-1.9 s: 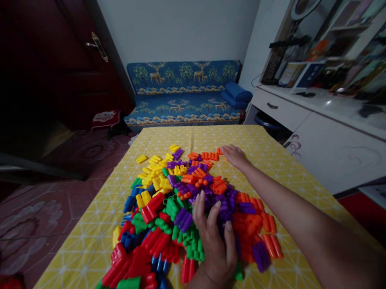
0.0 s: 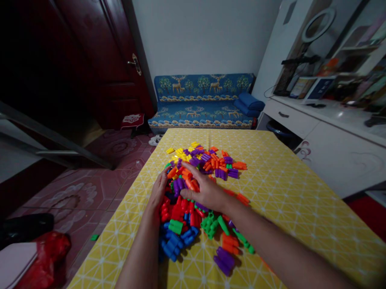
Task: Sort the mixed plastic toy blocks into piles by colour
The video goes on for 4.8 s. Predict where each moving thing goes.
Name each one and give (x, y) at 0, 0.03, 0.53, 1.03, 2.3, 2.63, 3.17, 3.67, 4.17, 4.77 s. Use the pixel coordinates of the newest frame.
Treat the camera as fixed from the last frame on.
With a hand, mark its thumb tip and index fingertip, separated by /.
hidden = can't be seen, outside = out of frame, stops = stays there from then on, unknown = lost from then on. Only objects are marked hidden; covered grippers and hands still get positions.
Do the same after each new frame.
pile of multicoloured toy blocks: (196, 201) (196, 201) (204, 202) (195, 199) (197, 203) (198, 196) (201, 192) (201, 198) (202, 196) (208, 200)
left hand: (166, 172)/(171, 167) (166, 172)/(170, 166) (170, 172)/(171, 167) (177, 173)/(175, 166) unknown
right hand: (182, 193)/(183, 163) (184, 202)/(184, 168) (257, 260)/(268, 222) (211, 192)/(213, 170) (221, 253)/(224, 207) (213, 219)/(216, 184) (220, 180)/(215, 154) (227, 154)/(228, 153) unknown

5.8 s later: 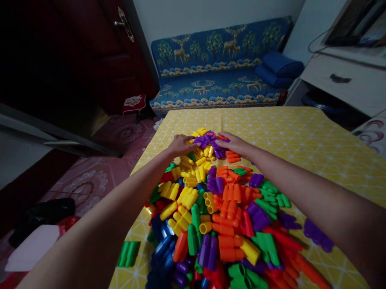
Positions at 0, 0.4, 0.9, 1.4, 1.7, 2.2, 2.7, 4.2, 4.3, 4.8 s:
pile of multicoloured toy blocks: (217, 215) (218, 214) (217, 206) (220, 239) (218, 267) (216, 229) (213, 225) (205, 227) (203, 229) (212, 216)
left hand: (201, 145)/(196, 140) (201, 142)/(203, 150) (208, 143)/(211, 138) (202, 184)/(209, 174) (154, 242)/(169, 224) (163, 172)/(165, 160) (198, 162)/(200, 149) (197, 213)/(193, 162) (205, 218)/(197, 158) (186, 147)/(180, 137)
right hand: (215, 142)/(215, 133) (220, 137)/(218, 152) (208, 147)/(204, 131) (203, 185)/(196, 166) (269, 264)/(254, 234) (268, 203)/(271, 177) (215, 170)/(219, 148) (218, 206)/(234, 156) (217, 205)/(232, 152) (233, 147)/(232, 140)

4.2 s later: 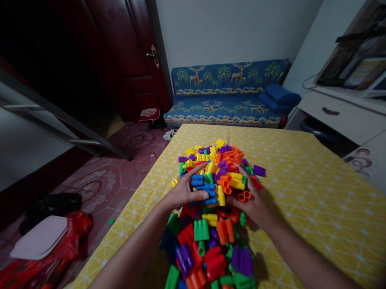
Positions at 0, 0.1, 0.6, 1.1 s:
left hand: (211, 194)/(206, 163) (217, 197)/(211, 159) (200, 153)/(194, 145) (209, 147)/(205, 144)
right hand: (225, 194)/(238, 161) (224, 192)/(237, 157) (237, 156)/(236, 151) (213, 143)/(212, 147)

